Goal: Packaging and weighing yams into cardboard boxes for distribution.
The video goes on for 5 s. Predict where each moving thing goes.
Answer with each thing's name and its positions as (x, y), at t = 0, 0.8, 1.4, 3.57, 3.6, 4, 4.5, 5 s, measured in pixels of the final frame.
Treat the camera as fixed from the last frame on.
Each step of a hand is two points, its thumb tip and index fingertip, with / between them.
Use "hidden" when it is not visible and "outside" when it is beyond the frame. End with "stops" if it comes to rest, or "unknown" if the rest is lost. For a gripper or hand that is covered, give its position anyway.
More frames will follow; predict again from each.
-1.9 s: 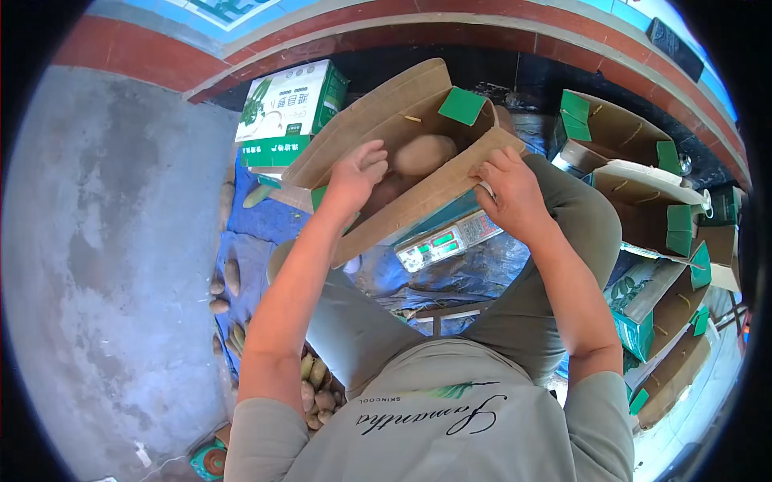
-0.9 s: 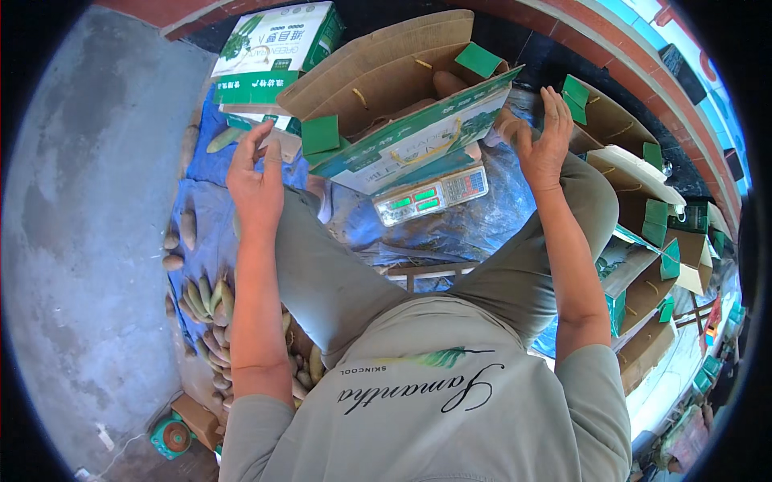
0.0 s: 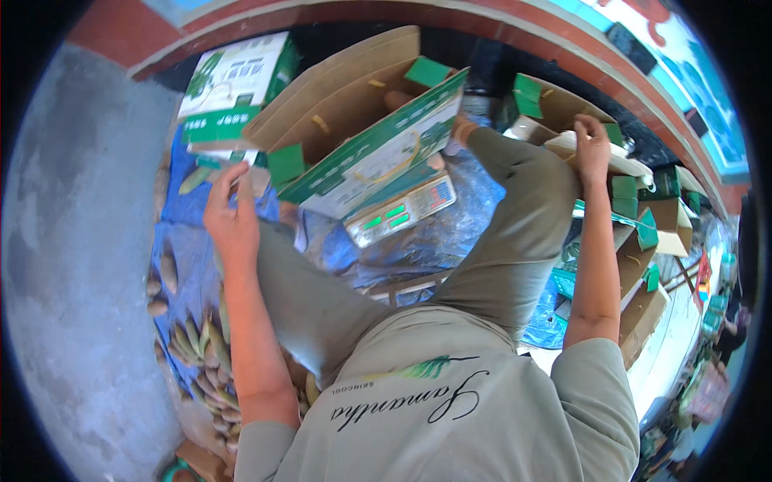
empty green and white carton: (609, 181) (605, 180) (586, 168) (644, 106) (644, 90) hidden (107, 190) (183, 182)
left hand: (247, 178)/(247, 165) (252, 176)/(254, 165) (260, 172)/(262, 163) (317, 157)/(312, 146) (329, 157)/(322, 145) (444, 160)/(222, 63) (128, 262)/(113, 252) (191, 226)/(188, 222)
right hand: (580, 124)/(579, 119) (582, 152)/(588, 133) (572, 139)/(576, 134) unknown

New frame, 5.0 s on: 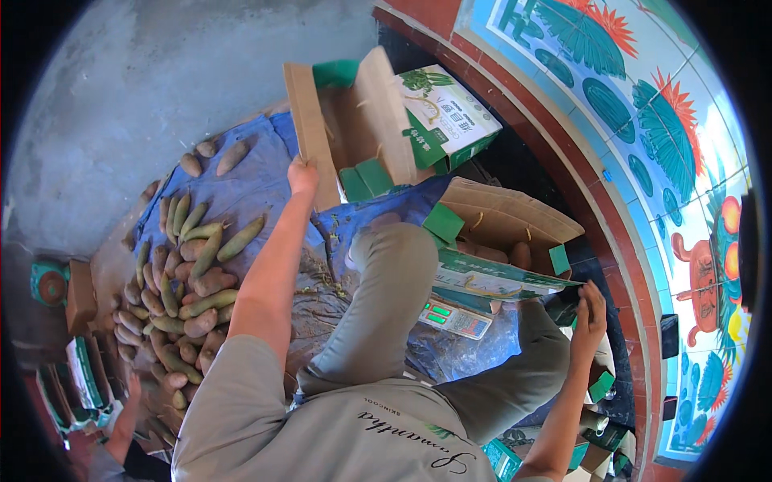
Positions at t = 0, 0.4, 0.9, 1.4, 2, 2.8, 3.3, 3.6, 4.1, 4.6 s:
empty green and white carton: (352, 130) (347, 141) (342, 148) (336, 151) (357, 148) (365, 150) (360, 151) (367, 147) (366, 150) (360, 148)
left hand: (312, 159)/(311, 154) (323, 149)/(322, 145) (323, 164)/(310, 154) (303, 179)/(302, 175) (339, 155)/(337, 145) (355, 178)/(337, 156) (349, 185)/(333, 159) (367, 194)/(365, 168) (387, 190)/(392, 160) (372, 190)/(371, 163)
right hand: (586, 302)/(587, 289) (592, 332)/(595, 321) (591, 331)/(593, 322) (591, 341)/(593, 335) stops

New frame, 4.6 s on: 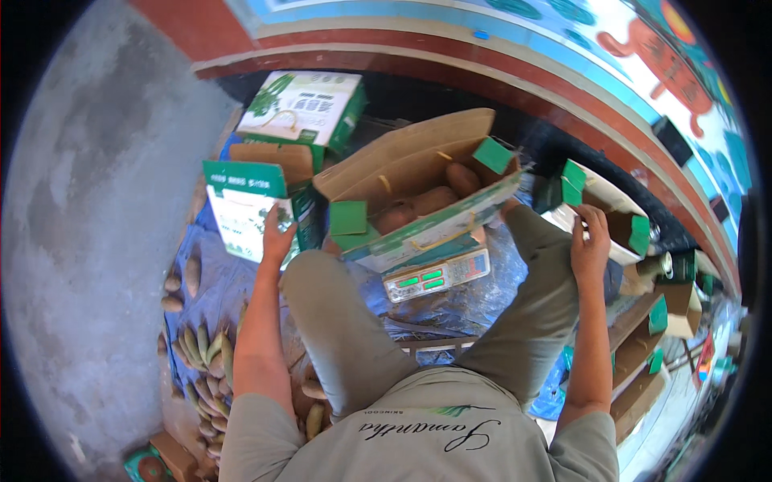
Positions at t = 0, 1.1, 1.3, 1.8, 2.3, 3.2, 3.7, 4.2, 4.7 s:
empty green and white carton: (600, 213) (599, 214) (597, 221) (590, 251) (607, 249) (194, 271) (183, 315) (244, 303) (248, 286)
left hand: (296, 226)/(279, 206) (257, 274)/(249, 256) (262, 276)/(253, 258) (276, 275)/(267, 258) (280, 275)/(265, 256) (285, 294)/(269, 278) (196, 338)/(195, 328) (239, 321)/(236, 320) (266, 314)/(264, 311)
right hand: (583, 218)/(582, 211) (591, 248)/(596, 228) (592, 248)/(595, 242) (578, 263)/(579, 262) (604, 280)/(610, 272) (350, 316)/(314, 301) (467, 269)/(449, 258) (506, 257)/(497, 249) (582, 250)/(579, 238)

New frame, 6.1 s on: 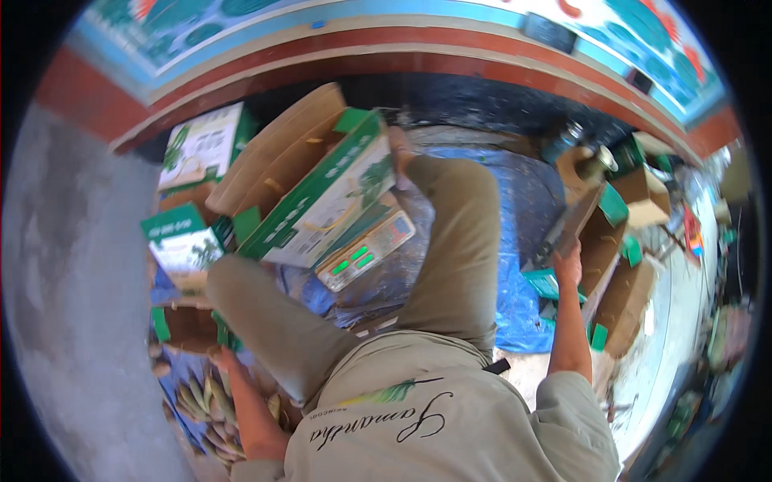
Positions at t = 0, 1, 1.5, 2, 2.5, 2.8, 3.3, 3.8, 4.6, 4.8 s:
empty green and white carton: (193, 325) (185, 335) (178, 338) stops
empty green and white carton: (581, 243) (562, 240) (557, 231) (511, 169) (496, 169) (497, 166) (485, 131) (477, 121) stops
large empty green and white carton: (621, 301) (621, 301) (621, 301) (621, 301) (621, 301) (621, 301) (621, 301) (621, 301) (596, 278) (594, 276)
left hand: (223, 339)/(223, 344) (215, 350)/(198, 353) (181, 313)/(156, 311) (176, 275)/(140, 267) (197, 266)/(162, 249) (201, 264)/(166, 249) unknown
right hand: (558, 251)/(581, 238) (546, 239)/(555, 236) (544, 239)/(550, 240) (525, 215)/(528, 210) (518, 213)/(518, 204) (502, 197)/(502, 190) (510, 164)/(509, 159) (502, 167)/(504, 145) (582, 286)/(597, 280) (578, 280)/(581, 281)

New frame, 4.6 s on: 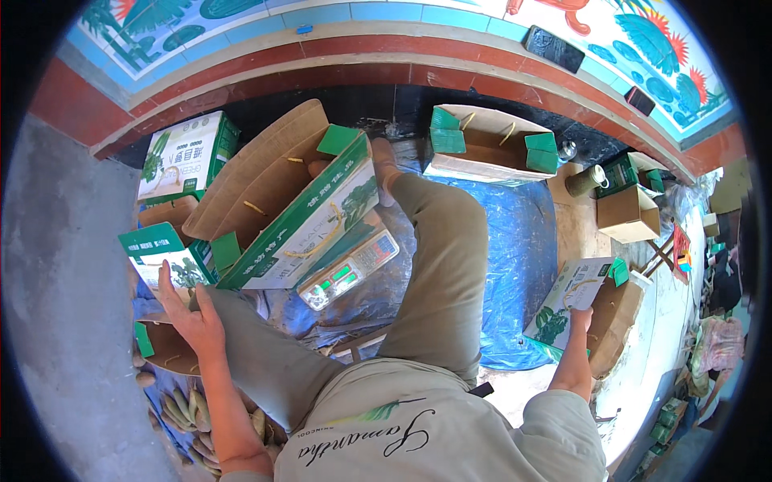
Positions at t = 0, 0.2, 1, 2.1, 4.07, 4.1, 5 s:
large empty green and white carton: (591, 311) (588, 308) (523, 233) (512, 197) (357, 38) (307, 74) (114, 353)
left hand: (198, 287)/(169, 265) (198, 288)/(169, 267) (194, 289)/(169, 269) (191, 298)/(172, 279) (289, 303)/(252, 268) (297, 306)/(258, 268) (121, 381)/(122, 371)
right hand: (576, 312)/(592, 307) (574, 305)/(576, 306) (515, 196)/(513, 191) (494, 233)/(501, 207) (467, 182)/(466, 155) (425, 187)/(413, 159) (278, 336)/(255, 345)

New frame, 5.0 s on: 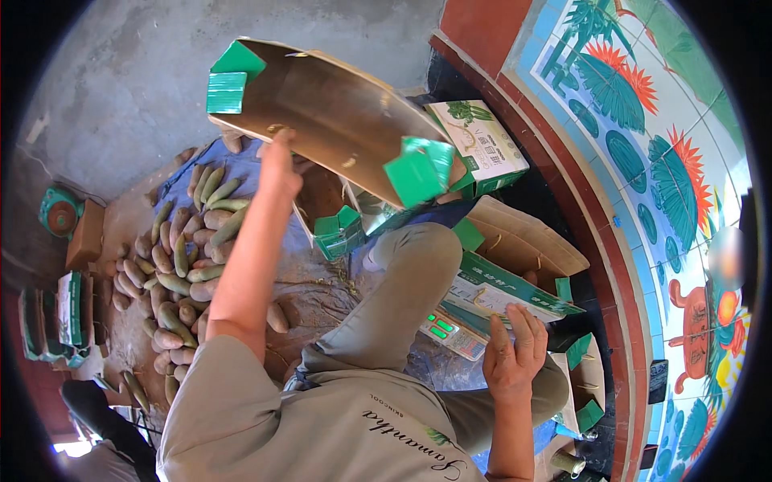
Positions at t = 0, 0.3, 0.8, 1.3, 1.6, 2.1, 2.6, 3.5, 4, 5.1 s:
large empty green and white carton: (332, 120) (288, 135) (293, 149) (299, 141) (295, 143) (296, 151) (312, 145) (323, 139) stops
left hand: (293, 129)/(297, 128) (254, 134)/(261, 142) (256, 122)/(259, 129) (272, 101)/(272, 95) (290, 91)/(291, 90) (299, 109)/(298, 103) (321, 106)/(319, 90) (323, 154)/(325, 126) (454, 215)/(473, 199) (468, 260)/(464, 254)
right hand: (500, 332)/(497, 322) (508, 350)/(508, 340) (501, 358)/(503, 349) stops

